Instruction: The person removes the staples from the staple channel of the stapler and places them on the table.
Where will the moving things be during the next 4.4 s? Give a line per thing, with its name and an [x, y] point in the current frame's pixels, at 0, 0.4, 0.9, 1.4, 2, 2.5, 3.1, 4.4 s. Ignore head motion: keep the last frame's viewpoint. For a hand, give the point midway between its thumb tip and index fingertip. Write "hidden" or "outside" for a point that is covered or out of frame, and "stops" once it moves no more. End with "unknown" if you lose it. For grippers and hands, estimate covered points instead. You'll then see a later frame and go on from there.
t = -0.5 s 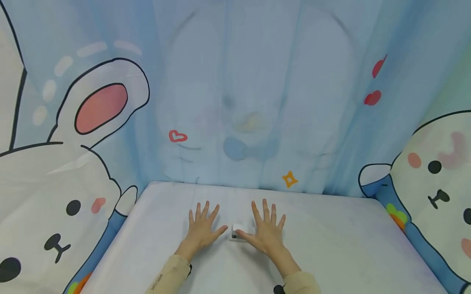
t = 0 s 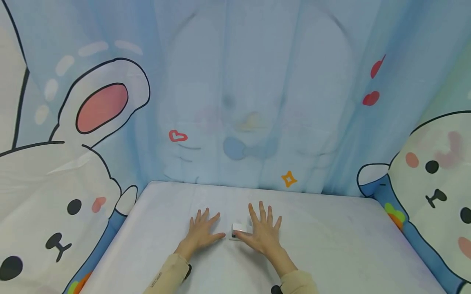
white stapler: [241, 232] [241, 232] [241, 232] [242, 232] [246, 233] [252, 233] [259, 234] [260, 236]
left hand: [235, 221] [238, 228] [243, 230] [245, 233] stops

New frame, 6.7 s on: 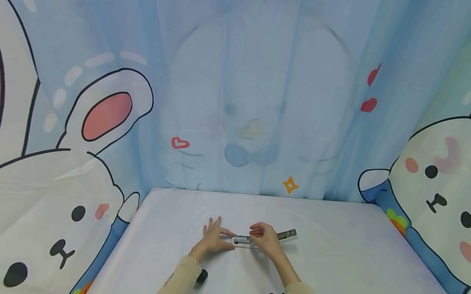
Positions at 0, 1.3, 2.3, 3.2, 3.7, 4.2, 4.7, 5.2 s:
silver staple strip: hidden [249, 239] [239, 254] [239, 259] stops
right hand: [263, 230] [265, 231] [253, 250] [255, 249] [263, 233] [260, 235] stops

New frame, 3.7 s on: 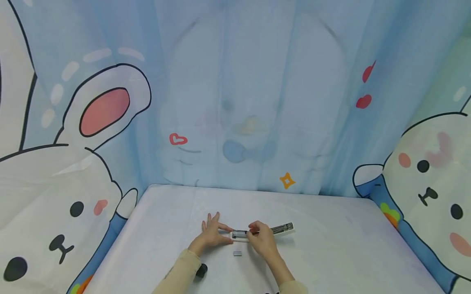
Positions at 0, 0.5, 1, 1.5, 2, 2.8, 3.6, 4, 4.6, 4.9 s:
silver staple strip: hidden hidden hidden hidden [243, 233] [250, 239] [247, 249] stops
right hand: [261, 227] [258, 229] [257, 229] [256, 229] [258, 229] [264, 237] [263, 246] [262, 246] [264, 234] [262, 226]

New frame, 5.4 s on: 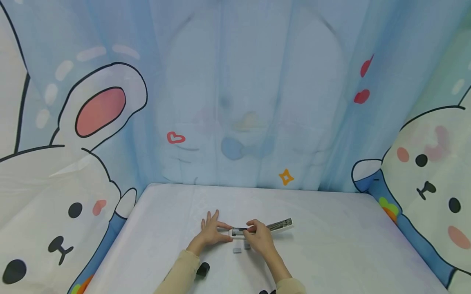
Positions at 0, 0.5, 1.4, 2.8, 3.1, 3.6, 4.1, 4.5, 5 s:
right hand: [258, 225] [255, 225] [252, 225] [252, 224] [250, 224] [247, 225] [245, 225] [246, 224] [247, 221]

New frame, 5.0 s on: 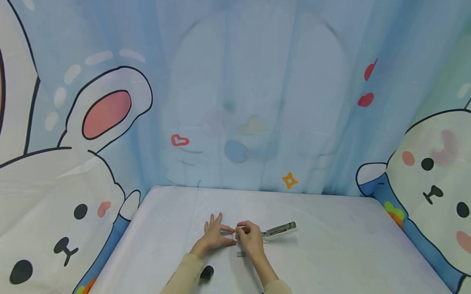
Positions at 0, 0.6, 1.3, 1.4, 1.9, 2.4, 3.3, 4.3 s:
silver staple strip: hidden hidden [238, 232] [238, 233] [246, 237] [253, 241] [260, 245] [260, 248]
right hand: [250, 224] [248, 229] [252, 231] [252, 232] [259, 235] [266, 239] [272, 241] [272, 244]

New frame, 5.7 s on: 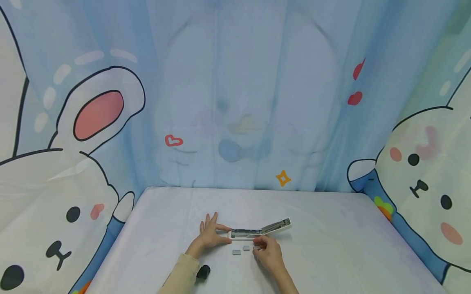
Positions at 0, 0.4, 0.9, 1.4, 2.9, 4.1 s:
left hand: [244, 234] [244, 234] [244, 234] [244, 234] [244, 234] [243, 217]
right hand: [266, 243] [267, 243] [267, 243] [267, 243] [269, 241] [270, 219]

